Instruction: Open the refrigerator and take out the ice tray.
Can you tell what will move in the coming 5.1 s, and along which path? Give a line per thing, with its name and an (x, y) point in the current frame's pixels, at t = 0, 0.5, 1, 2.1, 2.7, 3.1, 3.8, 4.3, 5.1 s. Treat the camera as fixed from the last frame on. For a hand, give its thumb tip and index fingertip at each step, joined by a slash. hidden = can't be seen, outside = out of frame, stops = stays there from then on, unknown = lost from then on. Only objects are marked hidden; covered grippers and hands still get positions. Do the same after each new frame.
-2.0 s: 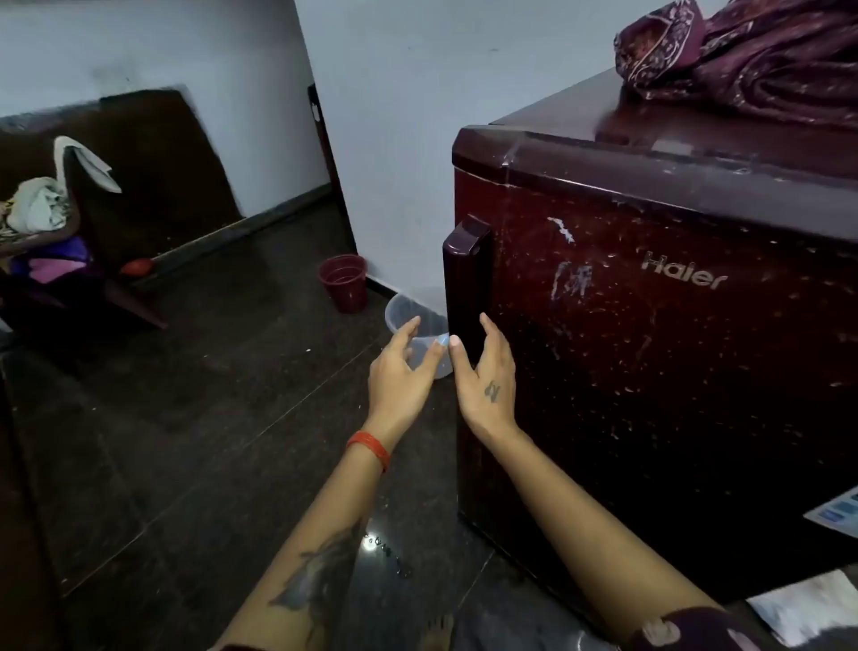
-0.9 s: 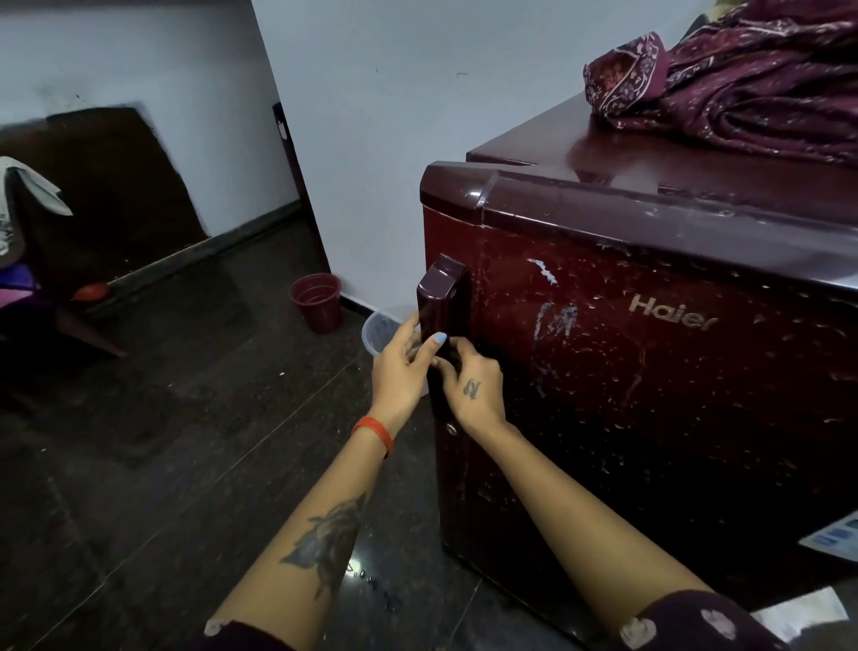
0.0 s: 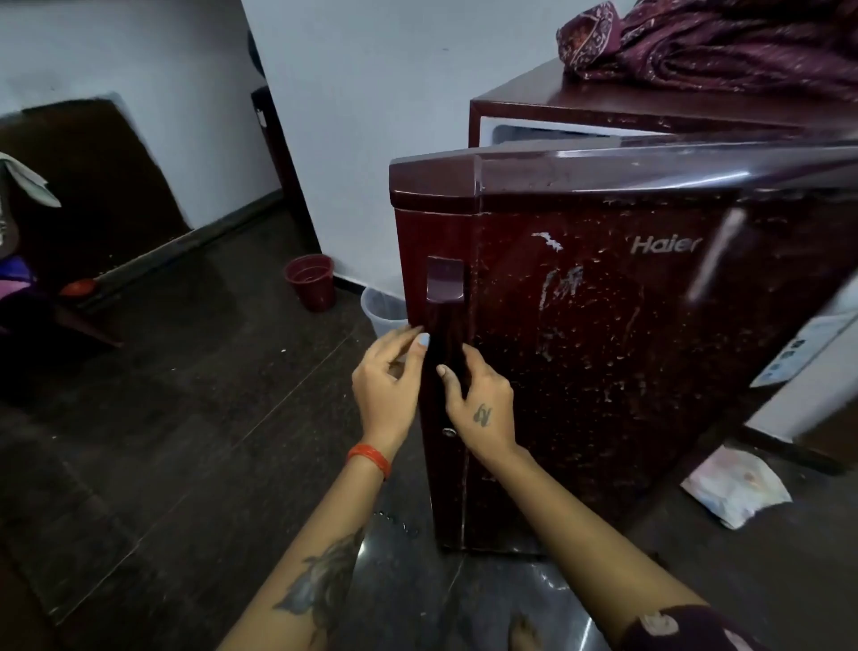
maroon refrigerator door: (597, 342) (621, 406) (683, 494) outside outside outside (854, 504) stops
left hand: (426, 336)/(419, 321) (439, 398)/(392, 337) (466, 520)/(435, 455) outside outside outside outside/(599, 569) (553, 458)/(530, 404) (569, 305)/(548, 277)
right hand: (441, 364)/(459, 341) (455, 483)/(487, 431) (485, 635)/(476, 565) outside outside outside outside/(685, 620) (561, 478)/(594, 433) (576, 314)/(604, 301)

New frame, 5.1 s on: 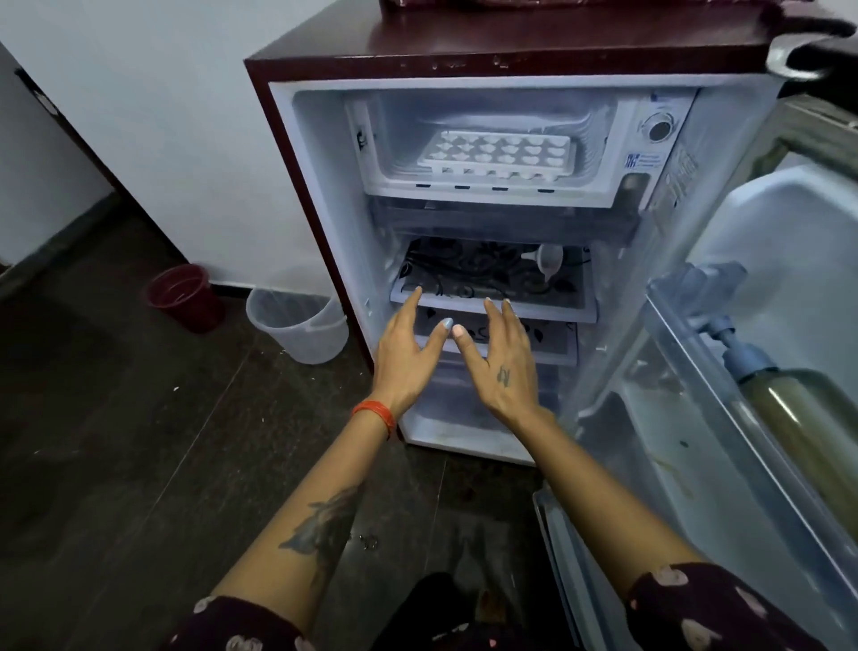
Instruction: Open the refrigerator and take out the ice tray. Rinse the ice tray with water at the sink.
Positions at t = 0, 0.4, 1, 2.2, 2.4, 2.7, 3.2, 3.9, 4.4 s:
white ice tray: (499, 153) (499, 153) (499, 153) (469, 174) (457, 202) (423, 252) (256, 379) outside hidden
left hand: (448, 317)/(418, 283) (451, 247)/(423, 221) (446, 165)/(415, 143) (424, 175)/(400, 182) (404, 213)/(391, 208) (367, 279)/(347, 270) (188, 441)/(151, 436) outside unknown
right hand: (457, 327)/(488, 295) (466, 250)/(499, 230) (523, 157)/(558, 144) (523, 185)/(535, 180) (513, 208)/(532, 196) (475, 255)/(512, 234) (314, 357)/(348, 329) outside outside

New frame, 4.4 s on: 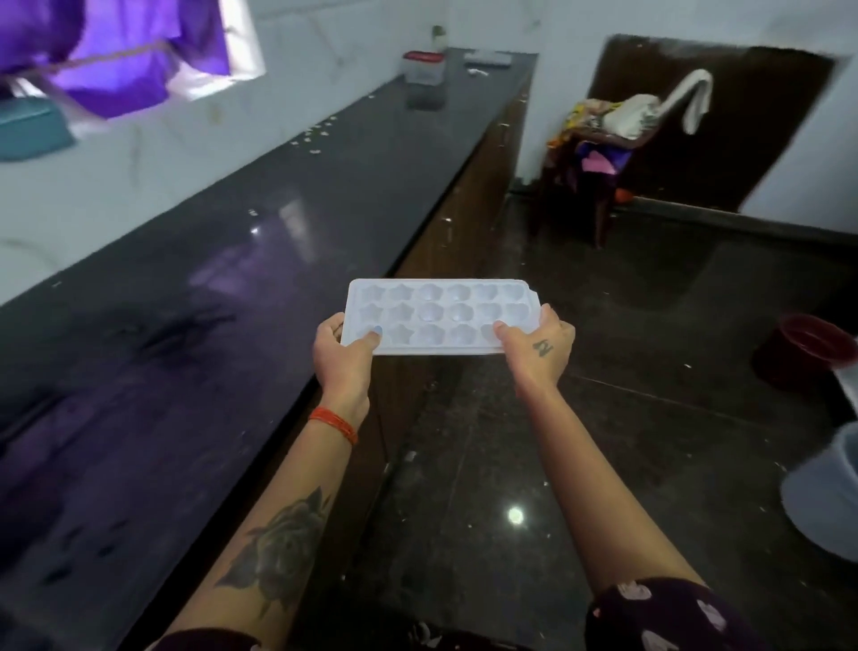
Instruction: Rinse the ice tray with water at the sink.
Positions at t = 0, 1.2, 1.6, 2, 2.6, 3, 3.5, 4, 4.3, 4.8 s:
white ice tray: (441, 317) outside outside outside outside outside outside outside outside outside
left hand: (375, 329)/(347, 315) outside outside outside unknown
right hand: (499, 319)/(525, 313) (59, 419)/(122, 365) outside outside outside outside outside outside outside outside

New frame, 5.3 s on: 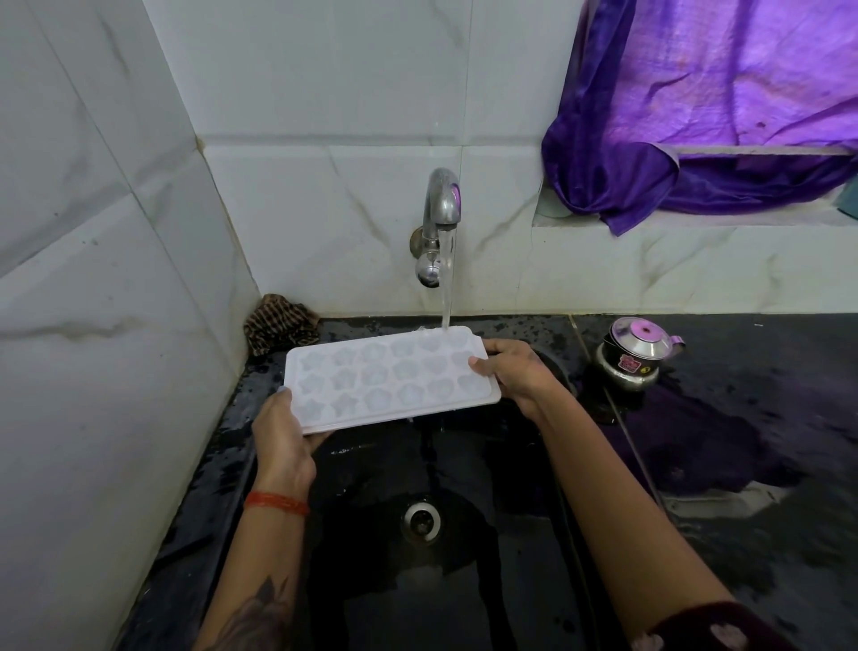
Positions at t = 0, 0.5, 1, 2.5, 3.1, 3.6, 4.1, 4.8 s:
white ice tray: (391, 378) (422, 379) (467, 379) (457, 371) (415, 389) (411, 391) (418, 392) (425, 398)
left hand: (290, 386)/(304, 383) (327, 386)/(337, 380) (376, 393)/(387, 379) (370, 379)/(379, 364) (324, 385)/(331, 382) (317, 389)/(326, 385) (324, 385)/(336, 383) (326, 393)/(337, 390)
right hand: (468, 365)/(463, 353) (498, 370)/(491, 361) (542, 376)/(534, 366) (531, 369)/(526, 359) (488, 370)/(487, 379) (441, 295)/(444, 254) (419, 283)/(427, 263) (478, 372)/(489, 363)

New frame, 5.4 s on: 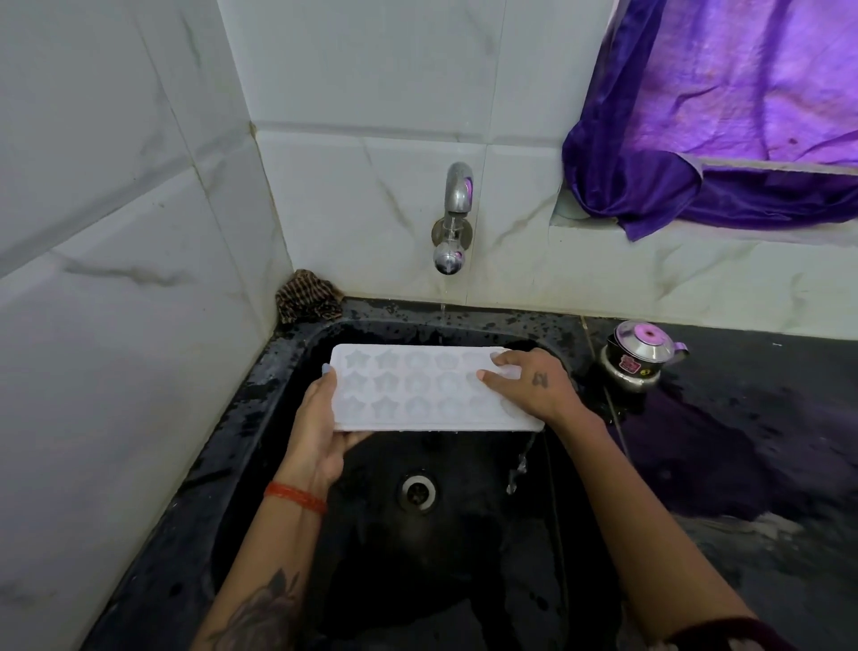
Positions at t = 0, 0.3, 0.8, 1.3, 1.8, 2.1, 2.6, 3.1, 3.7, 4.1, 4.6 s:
white ice tray: (434, 388) (443, 406) (450, 416) (441, 404) (445, 401) (450, 404) (451, 402) (454, 399) (453, 398) (455, 401) (459, 403)
left hand: (333, 366)/(353, 368) (341, 386)/(356, 396) (341, 401)/(358, 411) (336, 380)/(350, 395) (341, 374)/(356, 384) (347, 374)/(360, 385) (349, 370)/(360, 382) (354, 363)/(364, 380) (354, 363)/(364, 378) (354, 363)/(363, 383) (356, 365)/(366, 388)
right hand: (478, 371)/(490, 362) (490, 385)/(498, 375) (505, 399)/(508, 375) (502, 393)/(503, 378) (504, 389)/(504, 368) (510, 395)/(510, 383) (499, 382)/(504, 361) (485, 387)/(485, 378) (481, 380)/(486, 370) (485, 387)/(494, 387) (470, 382)/(472, 369)

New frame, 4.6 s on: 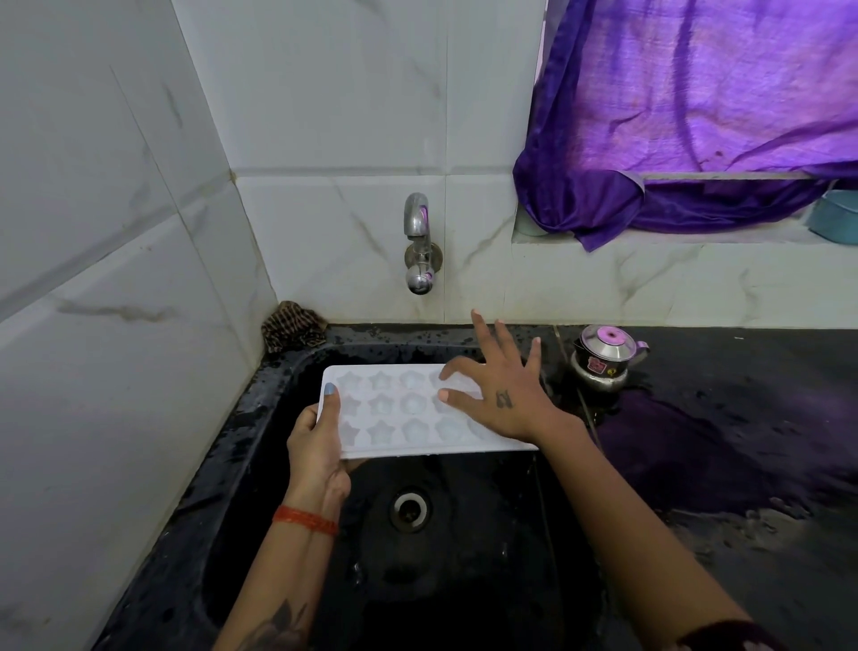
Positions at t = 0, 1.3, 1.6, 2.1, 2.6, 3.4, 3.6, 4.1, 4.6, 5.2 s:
left hand: (333, 380)/(343, 402) (335, 378)/(346, 401) (334, 378)/(347, 399) (336, 377)/(350, 399) (335, 377)/(351, 397) (338, 377)/(353, 396) (339, 375)/(353, 397) (339, 377)/(353, 396) (343, 378)/(356, 397) (346, 378)/(362, 393)
right hand: (439, 388)/(442, 377) (436, 394)/(433, 387) (436, 394)/(444, 391) (407, 399)/(413, 382) (402, 403)/(405, 392) (403, 406)/(405, 388) (404, 406)/(413, 393) (401, 404)/(408, 377) (374, 410)/(383, 387) (374, 418)/(389, 384)

